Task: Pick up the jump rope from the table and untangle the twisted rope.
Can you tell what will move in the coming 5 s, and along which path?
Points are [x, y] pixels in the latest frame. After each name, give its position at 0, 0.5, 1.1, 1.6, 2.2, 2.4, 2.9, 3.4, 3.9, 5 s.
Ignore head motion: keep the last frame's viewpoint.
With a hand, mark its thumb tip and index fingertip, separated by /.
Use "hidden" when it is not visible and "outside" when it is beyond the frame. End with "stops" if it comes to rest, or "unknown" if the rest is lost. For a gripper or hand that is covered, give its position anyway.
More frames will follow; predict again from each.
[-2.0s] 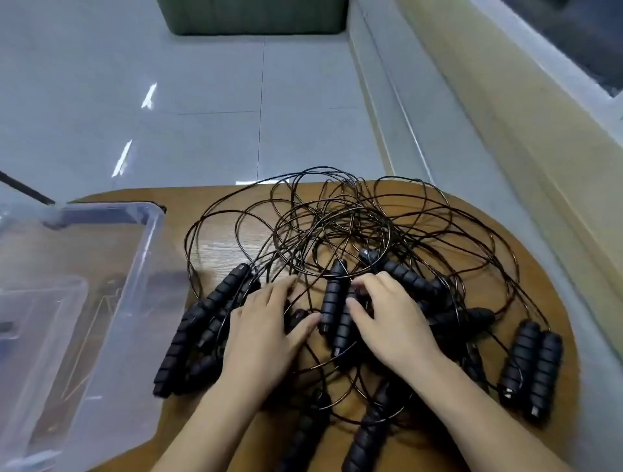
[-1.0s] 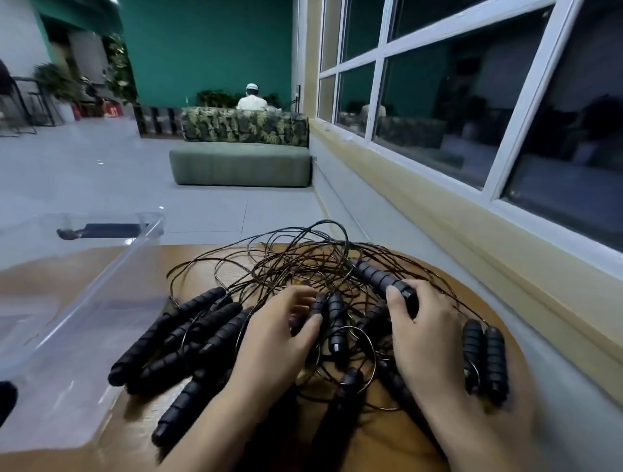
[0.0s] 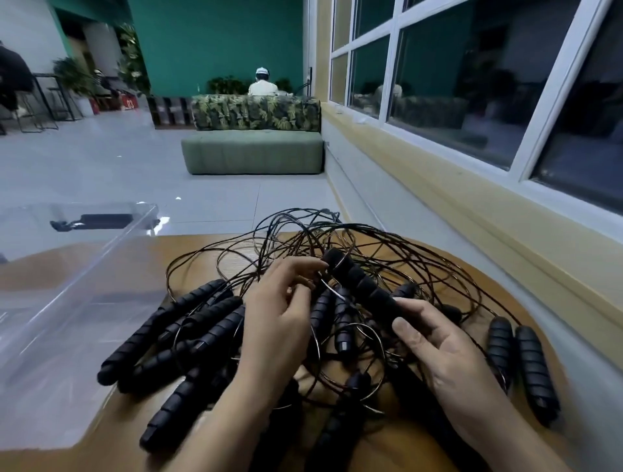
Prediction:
black jump rope with foam handles: [362, 286] [336, 290] [319, 307] [294, 313] [301, 296] [356, 321] [382, 340] [367, 316] [419, 293] [408, 312]
left hand: [302, 286]/[325, 268] [297, 261]/[314, 277] [338, 309]/[323, 289] [283, 272]/[279, 268] [270, 248]/[274, 255] [317, 261]/[320, 269] [345, 283]/[337, 266] [338, 302]/[351, 291] [301, 271]/[300, 274] [357, 334]/[357, 326]
right hand: [400, 322]/[389, 305] [363, 328]/[359, 301] [337, 299]/[327, 301] [364, 304]/[362, 294] [313, 347]/[323, 306] [329, 333]/[336, 296] [386, 318]/[358, 331] [369, 347]/[367, 333] [418, 313]/[406, 302] [363, 321]/[366, 318]

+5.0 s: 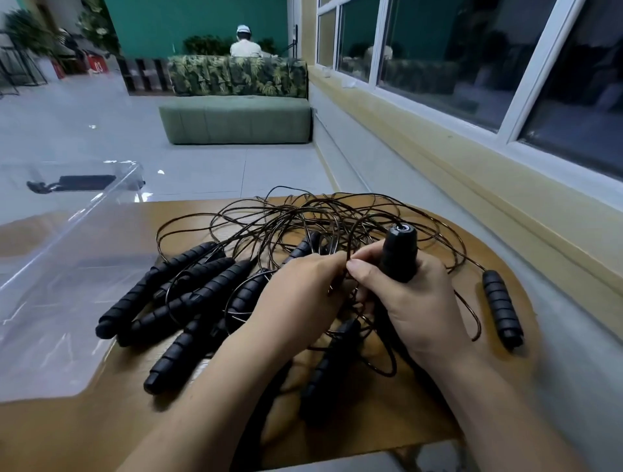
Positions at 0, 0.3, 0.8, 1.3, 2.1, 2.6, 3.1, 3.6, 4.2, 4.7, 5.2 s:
black jump rope with foam handles: [397, 258] [394, 259] [431, 272] [373, 302] [381, 308] [383, 317] [387, 332] [326, 326] [289, 319] [307, 316] [416, 376]
left hand: [349, 281]/[349, 276] [344, 272]/[346, 268] [321, 261]/[324, 247] [321, 280]/[311, 286] [391, 353]/[352, 339] [392, 390]/[369, 382] [397, 364]/[390, 369] [284, 243]/[282, 245] [245, 226]/[242, 228] [289, 249]/[303, 246] [402, 401]/[403, 376]
right hand: [354, 267]/[357, 264] [354, 268]/[361, 258] [421, 272]/[431, 234] [345, 348]/[366, 356] [397, 236]/[400, 251] [401, 237]/[403, 252] [389, 252]/[381, 261] [333, 388]/[333, 390] [305, 429]/[309, 414] [302, 351]/[317, 379] [447, 224]/[437, 247]

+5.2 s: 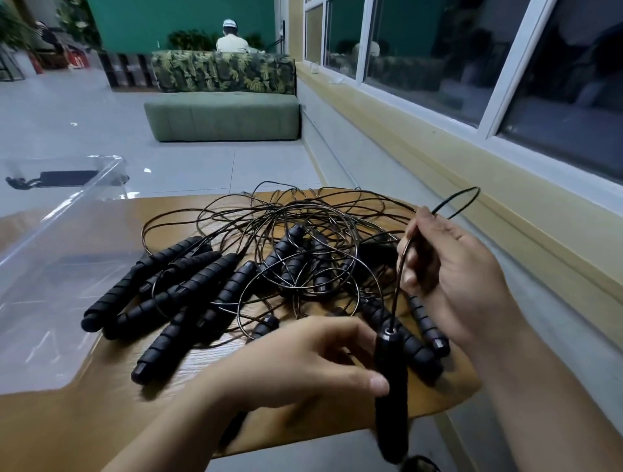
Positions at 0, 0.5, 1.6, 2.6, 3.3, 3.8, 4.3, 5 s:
black jump rope with foam handles: [391, 355] [405, 300] [393, 294] [452, 320] [412, 312] [422, 295] [409, 315] [416, 291]
left hand: [379, 378]/[381, 357] [413, 309]/[395, 299] [343, 233]/[343, 235] [347, 215]/[356, 228] [350, 192]/[366, 196] [381, 233]/[397, 248] [345, 255]/[343, 261] [320, 273]/[320, 263]
right hand: [420, 212]/[411, 234] [419, 211]/[390, 236] [409, 228]/[400, 224] [413, 252]/[401, 252] [352, 252]/[351, 233] [418, 182]/[379, 207] [371, 230]/[361, 244] [402, 196]/[404, 210]

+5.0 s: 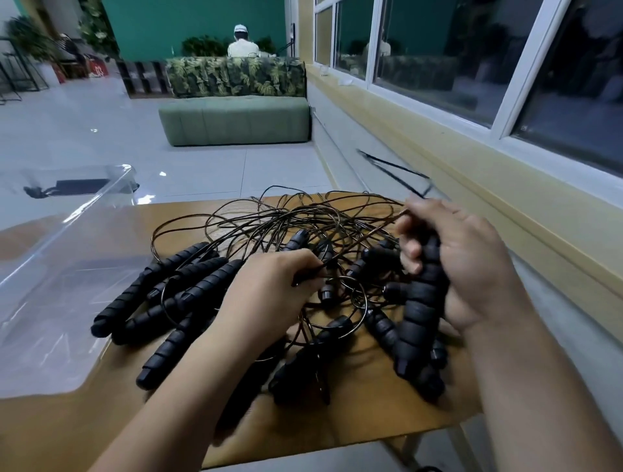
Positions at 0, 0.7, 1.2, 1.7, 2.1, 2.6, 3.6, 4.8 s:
black jump rope with foam handles: [422, 302] [349, 318] [390, 295] [339, 330] [366, 331] [372, 306] [354, 325] [372, 324]
left hand: [323, 281]/[324, 271] [315, 270]/[313, 262] [288, 264]/[286, 262] [313, 258]/[313, 259] [305, 272]/[303, 276] [299, 269]/[297, 265] [313, 268]/[295, 283] [305, 241]/[307, 261]
right hand: [406, 203]/[409, 218] [335, 226]/[337, 243] [404, 191]/[397, 201] [308, 246]/[304, 234] [297, 289]/[298, 273] [373, 207]/[359, 220] [324, 243]/[322, 256] [343, 230]/[332, 246]

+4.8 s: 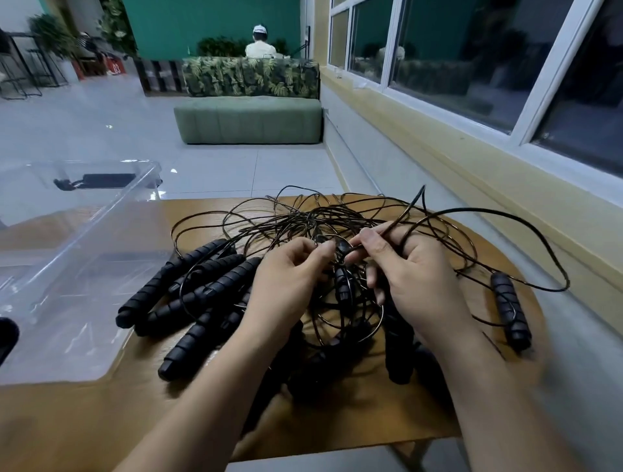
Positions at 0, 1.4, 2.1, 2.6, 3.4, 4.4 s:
black jump rope with foam handles: [395, 326] [383, 310] [378, 318] [342, 251] [287, 285] [300, 282]
left hand: [329, 241]/[329, 261] [359, 276]/[354, 280] [365, 278]/[362, 267] [312, 231]/[313, 230] [306, 216]/[304, 244] [335, 221]/[330, 217]
right hand: [369, 231]/[357, 247] [376, 220]/[355, 249] [340, 241]/[343, 228] [383, 253]/[393, 267] [367, 240]/[374, 189] [302, 203]/[309, 182]

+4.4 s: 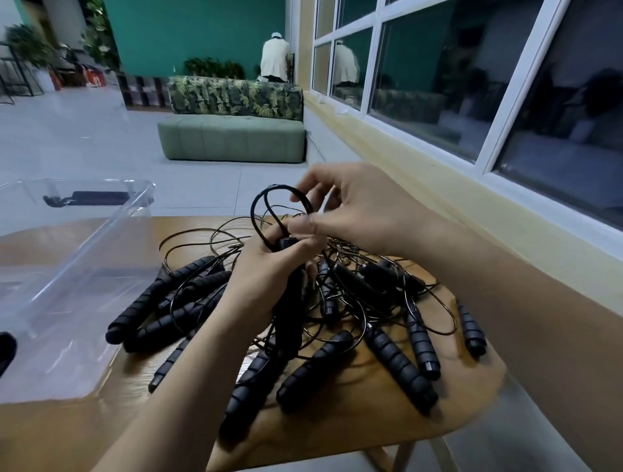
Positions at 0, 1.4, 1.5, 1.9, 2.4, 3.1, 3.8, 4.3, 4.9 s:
black jump rope with foam handles: [290, 297] [261, 266] [262, 269] [251, 269] [301, 284] [366, 263] [382, 257] [353, 274] [356, 272]
left hand: [322, 241]/[316, 238] [261, 204]/[265, 194] [268, 208]/[271, 192] [267, 212]/[268, 200] [313, 224]/[310, 217] [290, 255]/[289, 262] [337, 302]/[314, 281] [304, 292]/[300, 293] [318, 281]/[316, 286]
right hand: [293, 226]/[299, 208] [292, 258]/[290, 217] [294, 228]/[303, 228] [369, 169]/[369, 161] [298, 287]/[302, 281] [351, 270]/[354, 262] [383, 248]/[377, 248] [341, 279]/[347, 269] [337, 277]/[340, 270]

